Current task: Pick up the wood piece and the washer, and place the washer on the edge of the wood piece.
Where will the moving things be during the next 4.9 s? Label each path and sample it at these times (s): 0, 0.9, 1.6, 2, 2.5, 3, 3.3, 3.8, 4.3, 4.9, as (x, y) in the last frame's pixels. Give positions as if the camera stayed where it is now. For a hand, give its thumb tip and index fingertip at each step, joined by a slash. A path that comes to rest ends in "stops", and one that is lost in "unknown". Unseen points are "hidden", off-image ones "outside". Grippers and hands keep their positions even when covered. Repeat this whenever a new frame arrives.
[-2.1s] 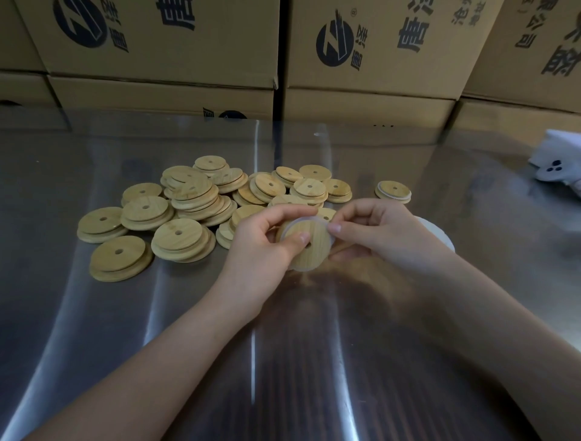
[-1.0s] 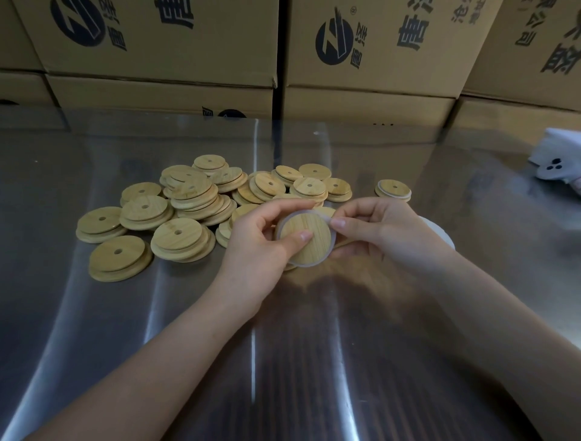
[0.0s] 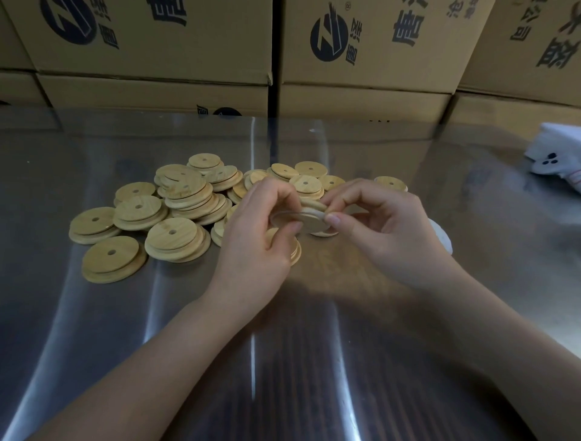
round wooden lid: (300, 216) (301, 210) (305, 204) (310, 211) (303, 207) (360, 190) (372, 196) (381, 189) stops
translucent white ring washer: (300, 221) (301, 215) (305, 209) (310, 211) (303, 208) (361, 189) (372, 195) (381, 188) stops
left hand: (298, 224)/(299, 209) (300, 224)/(307, 201) (299, 220)/(295, 194) (304, 218)/(303, 175) (297, 214)/(292, 173) (279, 212)/(293, 204) (297, 228)/(312, 227) (301, 239)/(313, 240) (301, 240)/(314, 239) (298, 236)/(313, 238)
right hand: (329, 217)/(331, 219) (330, 212)/(330, 213) (337, 204)/(338, 193) (334, 201)/(331, 187) (330, 208)/(320, 180) (372, 190)/(374, 184) (378, 194)/(384, 189) (391, 191)/(396, 186) (383, 187)/(392, 182) (319, 232)/(327, 189)

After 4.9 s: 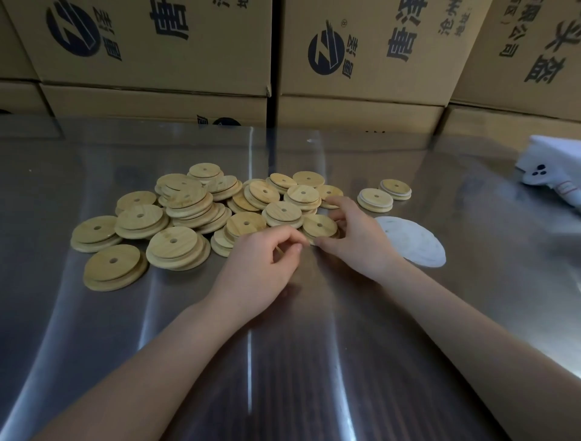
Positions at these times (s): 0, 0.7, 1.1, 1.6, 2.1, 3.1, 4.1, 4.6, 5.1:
round wooden lid: (320, 228) (299, 225) (287, 220) (277, 221) (279, 225) (313, 245) (306, 256) stops
translucent white ring washer: hidden hidden hidden (387, 231) (365, 227) (314, 242) (309, 249) stops
left hand: (296, 245)/(311, 247) (298, 228)/(296, 219) (282, 221)/(281, 206) (278, 214)/(277, 200) (282, 219)/(283, 203) (309, 235)/(319, 209) (298, 225)/(307, 221) (300, 229)/(309, 225) (299, 229)/(308, 226)
right hand: (316, 240)/(324, 198) (295, 245)/(302, 190) (377, 222)/(367, 225) (393, 224)/(387, 232) (369, 209)/(364, 211) (320, 217)/(319, 220) (316, 226)/(317, 231) (316, 227)/(313, 228) (314, 230)/(311, 229)

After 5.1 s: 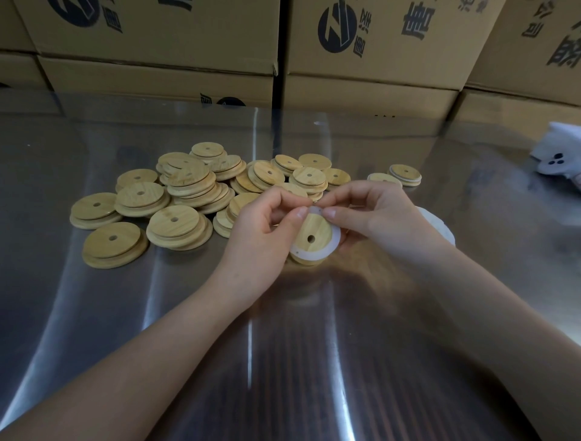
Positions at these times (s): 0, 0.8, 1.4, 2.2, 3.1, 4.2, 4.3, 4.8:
round wooden lid: (310, 237) (312, 242) (313, 240) (311, 229) (306, 225) (304, 217) stops
translucent white ring washer: (313, 234) (313, 241) (317, 242) (319, 238) (309, 226) (306, 215) stops
left hand: (306, 210)/(316, 206) (315, 219)/(323, 207) (317, 220)/(324, 212) (327, 223)/(329, 202) (310, 205)/(314, 200) (299, 201)/(297, 196) (308, 208)/(295, 199) (305, 203)/(310, 178)
right hand: (321, 212)/(318, 211) (319, 216)/(322, 220) (329, 217)/(333, 222) (333, 214)/(338, 214) (327, 211)/(325, 204) (323, 209)/(313, 194) (321, 210)/(313, 194) (327, 196)/(327, 204)

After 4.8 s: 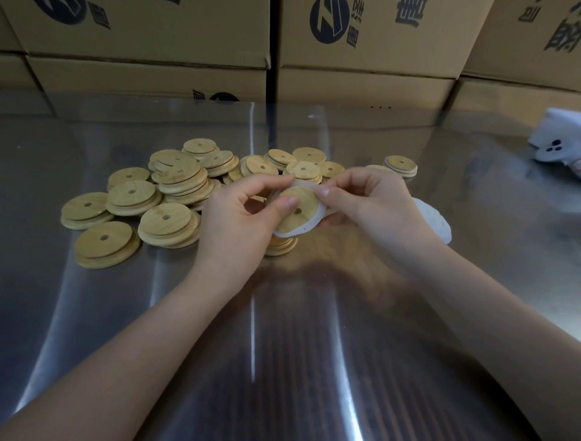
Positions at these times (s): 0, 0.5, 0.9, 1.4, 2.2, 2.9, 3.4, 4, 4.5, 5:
round wooden lid: (296, 209) (300, 213) (295, 211) (291, 217) (286, 209) (296, 212) (303, 221) (294, 213) (297, 214) (287, 206)
translucent white ring washer: (298, 209) (301, 212) (295, 211) (295, 219) (289, 209) (300, 212) (307, 221) (296, 213) (299, 214) (287, 206)
left hand: (296, 196)/(300, 171) (294, 201)/(303, 171) (291, 203)/(296, 183) (305, 212)/(313, 183) (295, 203)/(299, 180) (306, 212)/(311, 185) (307, 218)/(320, 188) (297, 210)/(309, 175) (304, 209)/(310, 182) (288, 201)/(294, 175)
right hand: (318, 189)/(318, 197) (322, 193)/(324, 203) (314, 200)/(323, 203) (315, 198)/(318, 204) (309, 203)/(318, 206) (321, 189)/(320, 197) (325, 208)/(329, 211) (316, 202)/(322, 203) (321, 195)/(321, 200) (318, 206)/(319, 212)

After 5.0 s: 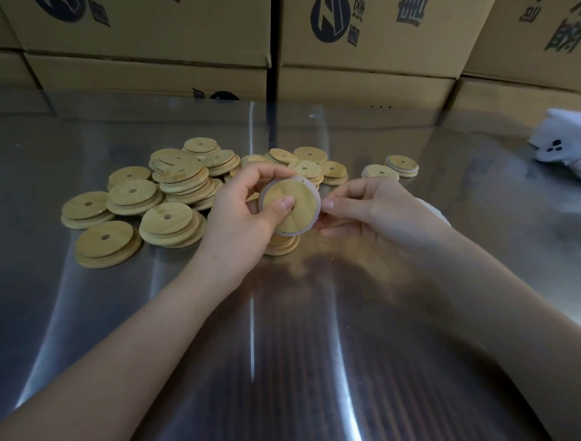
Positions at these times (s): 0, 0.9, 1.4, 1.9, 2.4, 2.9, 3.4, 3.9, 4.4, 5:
round wooden lid: (290, 206) (293, 213) (289, 209) (287, 205) (293, 195) (296, 202) (312, 194) (398, 163) (381, 173) (389, 174)
translucent white ring washer: (290, 206) (294, 213) (289, 209) (287, 205) (294, 195) (296, 202) (312, 194) (398, 162) (381, 172) (389, 173)
left hand: (291, 201)/(297, 175) (300, 211)/(313, 185) (292, 202)/(295, 177) (289, 198)/(290, 167) (292, 195)/(277, 182) (287, 196)/(280, 171) (290, 200)/(290, 192) (284, 211)/(298, 201) (289, 214)/(304, 202) (290, 214)/(306, 203)
right hand: (321, 206)/(322, 212) (317, 201)/(319, 206) (319, 197)/(314, 190) (319, 201)/(308, 185) (321, 199)/(313, 173) (317, 197)/(308, 185) (332, 189)/(321, 188) (412, 163)/(416, 150) (380, 177)/(387, 164) (394, 182)/(400, 168)

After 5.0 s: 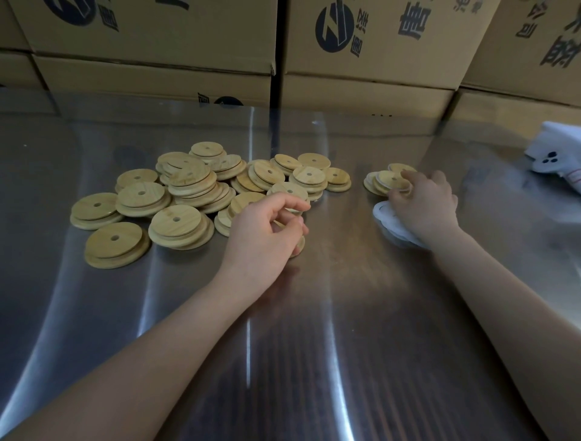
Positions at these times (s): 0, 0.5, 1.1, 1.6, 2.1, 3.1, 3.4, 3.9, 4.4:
round wooden lid: (392, 182) (398, 172) stops
round wooden lid: (293, 245) (293, 245) (290, 237) (290, 232) (297, 219) (306, 187) (294, 188) (317, 219) (312, 223)
left hand: (296, 218)/(313, 208) (299, 219)/(317, 215) (305, 242)/(294, 204) (305, 230)/(299, 218) (282, 192)/(293, 187) (304, 190)/(315, 175) (293, 194)/(300, 178) (322, 226)/(323, 211) (320, 227)/(320, 210)
right hand: (396, 190)/(401, 176) (369, 195)/(368, 198) (366, 189)/(358, 188) (327, 217)/(315, 211) (314, 226)/(304, 203) (309, 212)/(306, 199) (336, 195)/(320, 183) (397, 205)/(416, 212) (410, 190)/(396, 196)

